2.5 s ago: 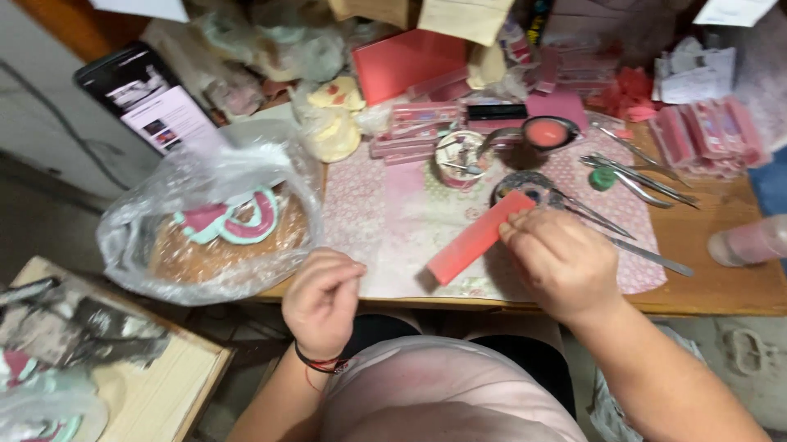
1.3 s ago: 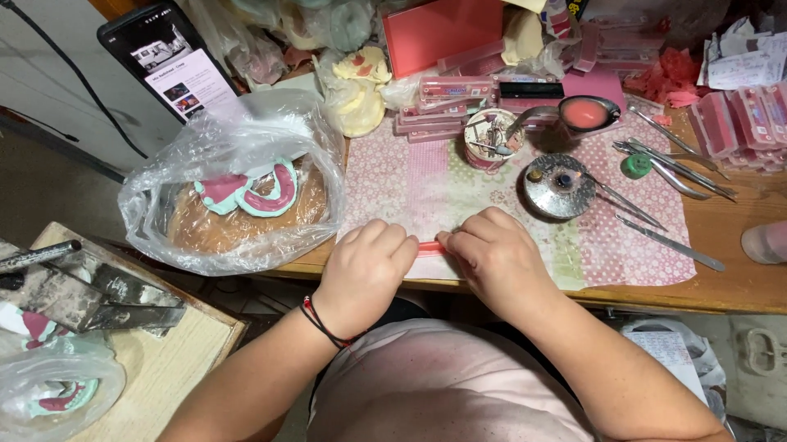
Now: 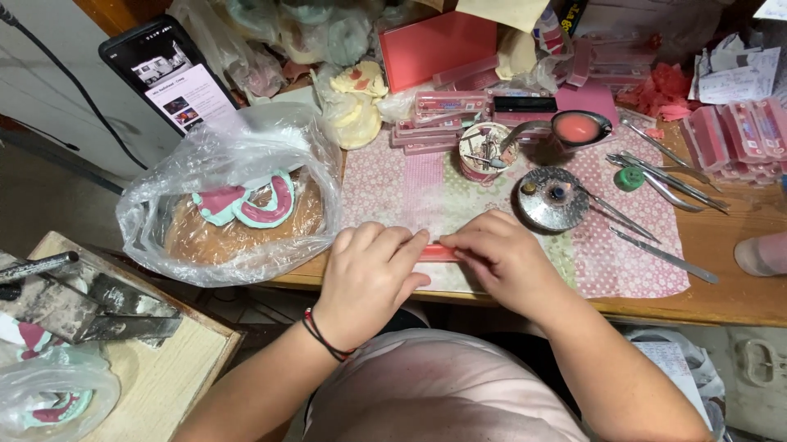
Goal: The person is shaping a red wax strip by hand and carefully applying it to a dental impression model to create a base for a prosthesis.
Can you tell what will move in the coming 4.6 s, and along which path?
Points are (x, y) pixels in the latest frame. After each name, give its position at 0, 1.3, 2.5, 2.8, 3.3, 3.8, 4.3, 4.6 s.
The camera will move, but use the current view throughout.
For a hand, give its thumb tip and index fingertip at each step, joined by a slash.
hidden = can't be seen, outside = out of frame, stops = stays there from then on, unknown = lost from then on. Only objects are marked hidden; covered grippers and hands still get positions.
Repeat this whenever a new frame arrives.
red wax strip: (434, 253) (460, 258) (457, 269) (459, 259) (461, 261) (460, 258) (453, 258) (448, 262)
left hand: (429, 274)/(426, 236) (465, 261)/(458, 248) (458, 278)/(444, 261) (452, 274)/(451, 244) (446, 271)/(445, 249) (434, 264)/(435, 245) (419, 267)/(422, 250) (438, 278)/(439, 240)
right hand: (452, 247)/(444, 243) (464, 263)/(459, 252) (465, 274)/(461, 258) (480, 259)/(473, 252) (469, 265)/(471, 254) (475, 260)/(475, 251) (477, 260)/(475, 250) (472, 266)/(469, 257)

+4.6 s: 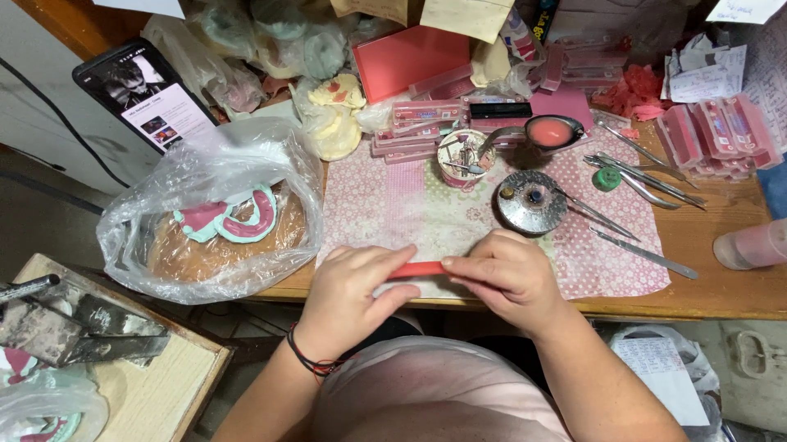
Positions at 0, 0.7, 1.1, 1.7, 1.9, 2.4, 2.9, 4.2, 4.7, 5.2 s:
red wax strip: (425, 269) (429, 276) (435, 280) (437, 280) (438, 280) (439, 277) (442, 283) (446, 283) stops
left hand: (416, 285)/(416, 248) (427, 281)/(425, 269) (434, 284)/(433, 271) (427, 290)/(426, 272) (424, 289)/(424, 271) (416, 283)/(418, 265) (411, 289)/(417, 274) (436, 289)/(426, 281) (433, 290)/(424, 282) (429, 288)/(422, 279)
right hand: (449, 272)/(445, 263) (438, 283)/(435, 259) (447, 283)/(462, 278) (461, 284)/(474, 278) (465, 284)/(478, 279) (471, 284)/(483, 278) (471, 289)/(483, 281) (452, 289)/(477, 285) (462, 289)/(482, 282) (475, 283)/(498, 277)

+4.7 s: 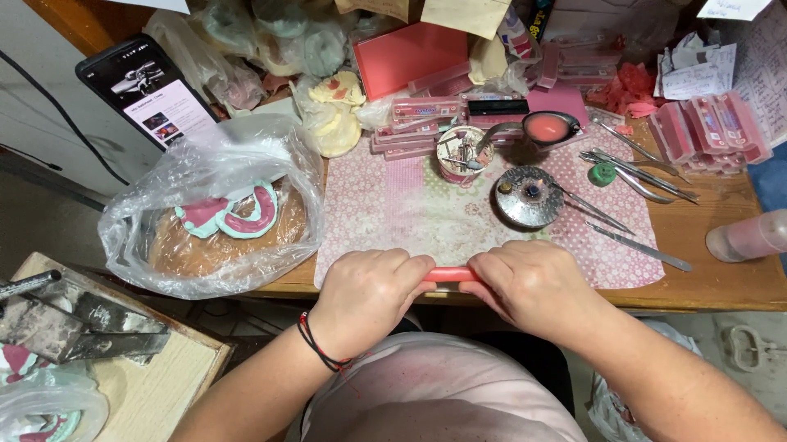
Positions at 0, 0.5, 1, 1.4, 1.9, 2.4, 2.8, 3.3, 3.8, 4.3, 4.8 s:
red wax strip: (448, 274) (449, 273) (416, 261) (441, 262) (446, 261) (453, 272) (454, 270) (458, 275) (468, 288) (475, 277) (478, 298)
left hand: (435, 282)/(426, 274) (431, 280)/(423, 270) (406, 272)/(397, 257) (420, 269)/(421, 253) (426, 272)/(427, 256) (445, 280)/(447, 264) (435, 280)/(437, 262) (436, 283)/(430, 268) (437, 298)/(436, 278) (418, 290)/(428, 264) (424, 322)/(431, 303)
right hand: (463, 280)/(482, 274) (476, 274)/(499, 269) (524, 278)/(533, 255) (490, 271)/(490, 248) (499, 259)/(492, 243) (473, 274)/(484, 263) (488, 274)/(497, 259) (491, 277)/(501, 264) (485, 293)/(485, 281) (487, 284)/(484, 264) (489, 303)/(477, 280)

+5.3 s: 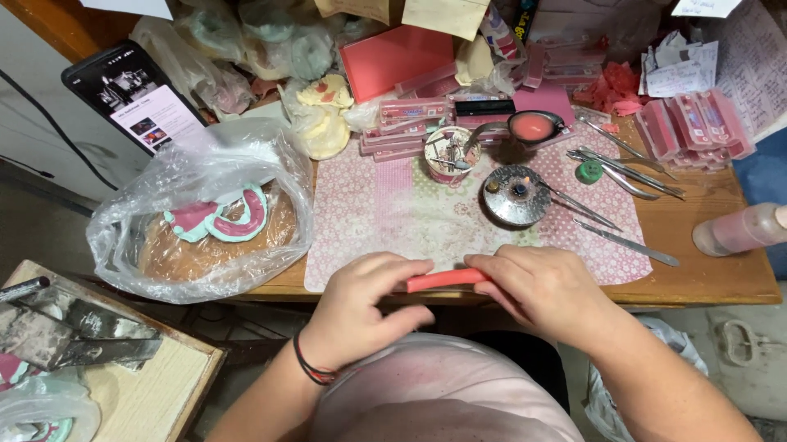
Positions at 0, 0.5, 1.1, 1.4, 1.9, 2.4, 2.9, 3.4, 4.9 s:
red wax strip: (465, 277) (454, 271) (451, 275) (449, 276) (451, 273) (452, 271) (449, 271) (447, 269) (437, 283)
left hand: (433, 312)/(430, 267) (430, 277)/(433, 259) (437, 281)/(432, 269) (433, 281)/(428, 269) (429, 278)/(426, 266) (427, 277)/(424, 267) (424, 280)/(421, 268) (419, 281)/(420, 259) (413, 291)/(414, 273)
right hand: (476, 286)/(471, 264) (469, 278)/(471, 266) (450, 283)/(475, 274) (458, 284)/(477, 273) (467, 277)/(494, 271) (482, 271)/(495, 257) (489, 272)/(496, 254) (497, 278)/(500, 261) (460, 284)/(455, 263)

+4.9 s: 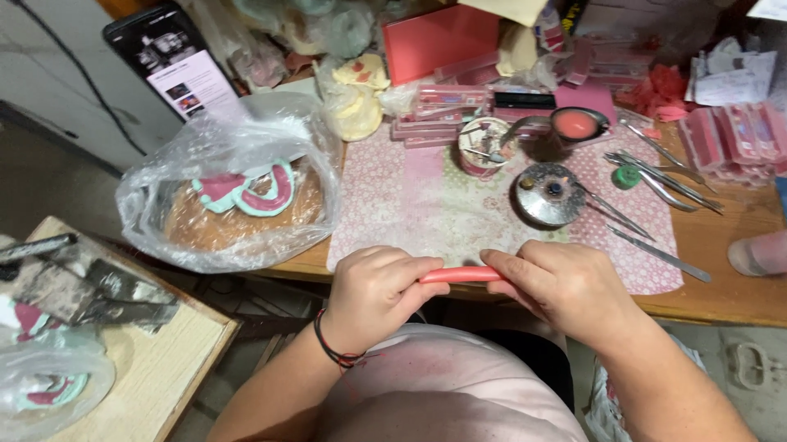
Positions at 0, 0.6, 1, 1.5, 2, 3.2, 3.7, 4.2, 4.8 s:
red wax strip: (467, 274) (478, 259) (489, 244) (492, 227) (486, 222) (495, 217) (480, 219) (439, 226) (440, 227)
mint dental model with U-shaped pink ridge: (266, 189) (266, 189) (269, 194) (240, 215) (417, 237) (433, 240) stops
left hand: (442, 280)/(446, 262) (317, 245)/(316, 243) (270, 228)/(255, 185) (278, 255)/(253, 226) (461, 263)/(441, 247) (454, 264)/(451, 238) (448, 250)/(423, 222) (427, 228)/(415, 214) (440, 229)/(423, 217)
right hand: (492, 278)/(487, 256) (484, 272)/(483, 241) (492, 258)/(491, 232) (496, 238)/(496, 222) (496, 234)/(498, 212) (503, 229)/(507, 209) (496, 227)/(493, 209) (464, 235)/(461, 219) (462, 244)/(462, 226)

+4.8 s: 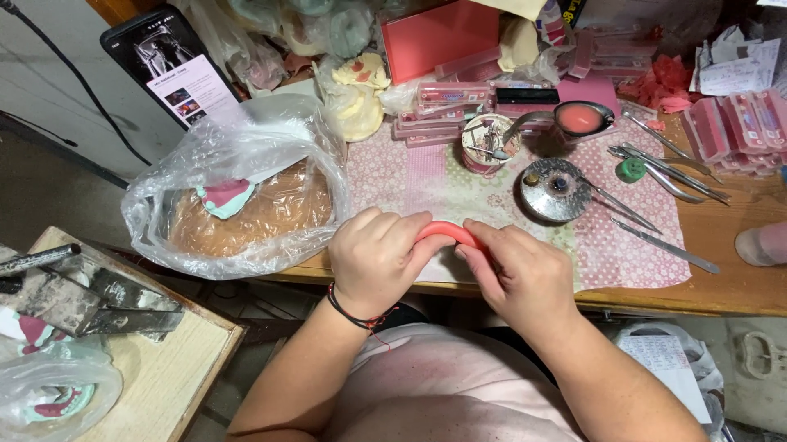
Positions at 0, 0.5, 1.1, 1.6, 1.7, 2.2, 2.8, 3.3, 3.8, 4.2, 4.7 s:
mint dental model with U-shaped pink ridge: (442, 247) (442, 247) (442, 247) (442, 247) (442, 247) (442, 247) (442, 247) (442, 247) (442, 247) (442, 247) (447, 263)
left hand: (445, 231)/(428, 219) (449, 245)/(428, 213) (438, 257)/(427, 221) (437, 252)/(427, 223) (438, 254)/(428, 225) (446, 261)/(435, 209) (438, 252)/(433, 216) (460, 270)/(444, 209) (462, 262)/(442, 208) (473, 270)/(454, 215) (483, 274)/(451, 214)
right hand: (468, 245)/(467, 227) (473, 251)/(474, 222) (472, 241)/(468, 223) (458, 250)/(467, 214) (460, 247)/(466, 212) (462, 249)/(466, 213) (453, 231)/(462, 215) (457, 235)/(453, 218) (465, 237)/(465, 220) (467, 234)/(463, 221) (475, 236)/(473, 220)

